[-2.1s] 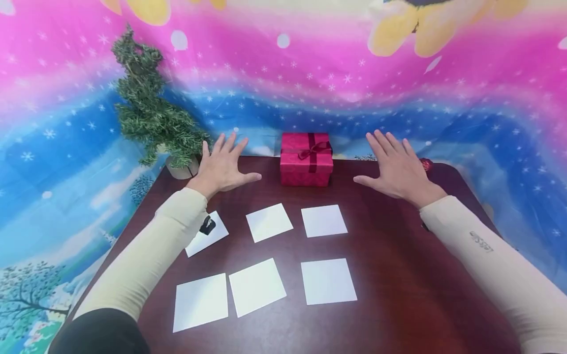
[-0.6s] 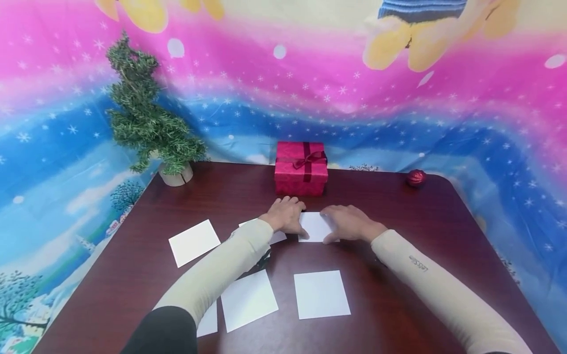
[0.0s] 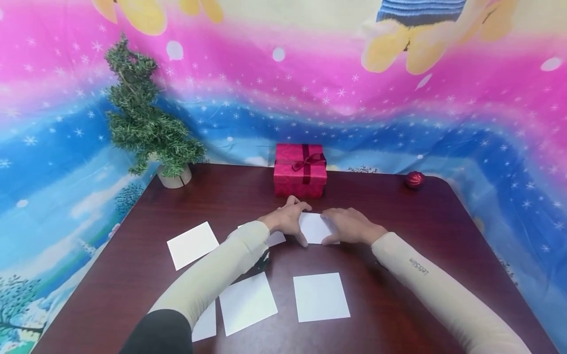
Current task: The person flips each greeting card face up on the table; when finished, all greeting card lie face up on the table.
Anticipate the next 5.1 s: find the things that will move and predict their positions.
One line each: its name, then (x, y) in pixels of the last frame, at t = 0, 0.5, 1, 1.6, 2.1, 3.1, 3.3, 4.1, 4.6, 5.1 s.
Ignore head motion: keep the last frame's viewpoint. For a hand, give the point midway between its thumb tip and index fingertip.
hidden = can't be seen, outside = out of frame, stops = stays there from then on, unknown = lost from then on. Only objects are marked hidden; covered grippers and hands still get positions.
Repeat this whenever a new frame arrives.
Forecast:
white Happy Birthday card: (316, 228) (319, 222) (326, 211) (334, 218) (359, 227) (387, 229) (387, 230) (379, 238) stops
left hand: (312, 227) (320, 219) (328, 217) (327, 222) (352, 230) (376, 234) (376, 234) (306, 212) (276, 228) (268, 234)
right hand: (324, 230) (323, 225) (326, 213) (341, 211) (363, 222) (392, 228) (392, 228) (319, 214) (280, 226) (274, 232)

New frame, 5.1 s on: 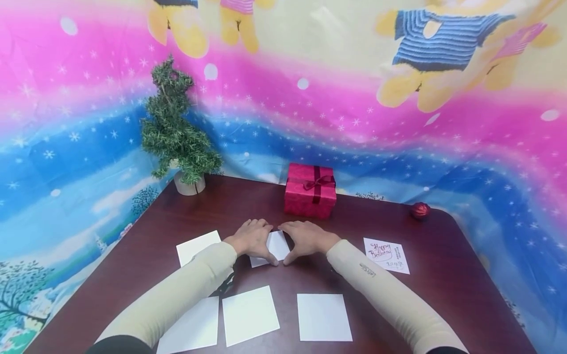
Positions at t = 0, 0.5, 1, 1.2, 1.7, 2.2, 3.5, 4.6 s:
white Happy Birthday card: (276, 247) (276, 247) (276, 248) (277, 248) (282, 251) (283, 250) (303, 234) (319, 246)
left hand: (277, 246) (277, 249) (276, 248) (277, 248) (283, 252) (279, 253) (302, 235) (316, 249)
right hand: (283, 245) (283, 246) (278, 246) (279, 247) (288, 250) (288, 251) (307, 241) (325, 245)

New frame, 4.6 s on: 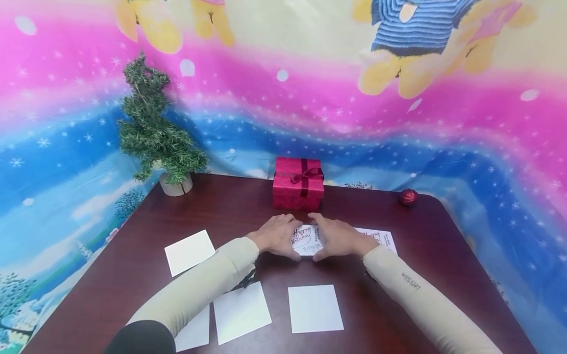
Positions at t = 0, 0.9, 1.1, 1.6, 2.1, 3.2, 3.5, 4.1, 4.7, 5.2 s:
white card with cake picture: (315, 309) (315, 309) (315, 309) (315, 309) (315, 309) (309, 309) (308, 305) (308, 307) (314, 284) (313, 281)
left hand: (305, 243) (306, 240) (305, 241) (306, 242) (305, 263) (299, 305) (295, 308) (297, 315) (302, 288) (312, 285)
right hand: (313, 238) (321, 240) (321, 240) (320, 241) (313, 266) (317, 305) (318, 305) (319, 311) (314, 288) (318, 281)

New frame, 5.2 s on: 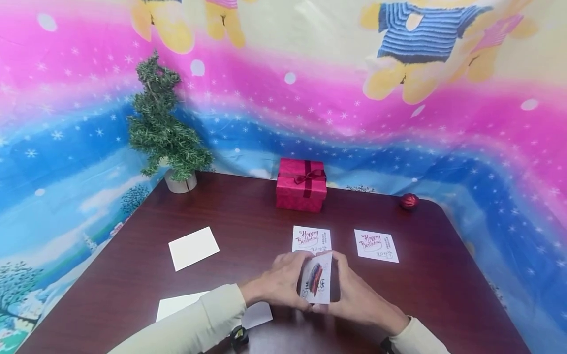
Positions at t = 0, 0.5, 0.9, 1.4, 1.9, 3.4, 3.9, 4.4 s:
white card with cake picture: (316, 278) (313, 283) (329, 292) (367, 304) (393, 301) stops
white card with cake picture: (256, 315) (256, 315) (256, 315) (256, 315) (256, 315) (256, 315) (256, 315) (226, 341)
left hand: (315, 283) (303, 286) (318, 295) (353, 308) (379, 305) (336, 269) (267, 276) (244, 303)
right hand: (322, 279) (320, 283) (336, 290) (375, 302) (403, 301) (361, 268) (300, 275) (249, 304)

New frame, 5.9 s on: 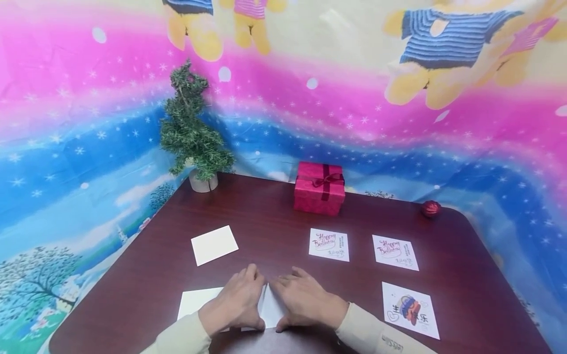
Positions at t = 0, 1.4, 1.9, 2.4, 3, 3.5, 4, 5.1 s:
white card with cake picture: (268, 307) (320, 271) (316, 277) (320, 286) (331, 285) (330, 287) (327, 287) (332, 297)
left hand: (266, 306) (319, 274) (307, 285) (311, 291) (322, 291) (322, 290) (322, 285) (218, 244)
right hand: (275, 306) (318, 276) (333, 274) (329, 284) (339, 285) (339, 287) (334, 284) (226, 230)

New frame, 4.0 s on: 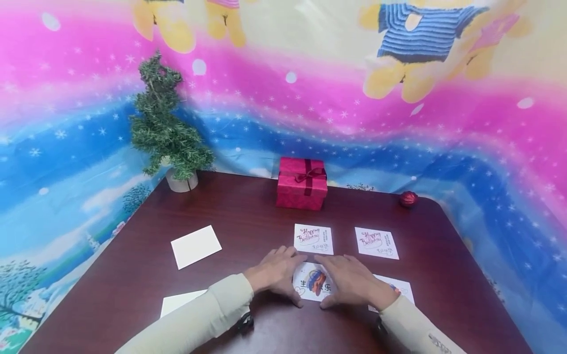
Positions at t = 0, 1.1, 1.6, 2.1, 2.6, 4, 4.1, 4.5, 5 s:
white Happy Birthday card: (196, 247) (195, 244) (194, 244) (195, 245) (202, 246) (232, 216) (235, 216) (249, 228) (260, 233)
left hand: (307, 281) (199, 246) (195, 246) (197, 247) (203, 250) (242, 223) (241, 223) (246, 233) (256, 236)
right hand: (319, 279) (207, 231) (198, 240) (201, 245) (209, 248) (236, 222) (240, 221) (259, 218) (267, 228)

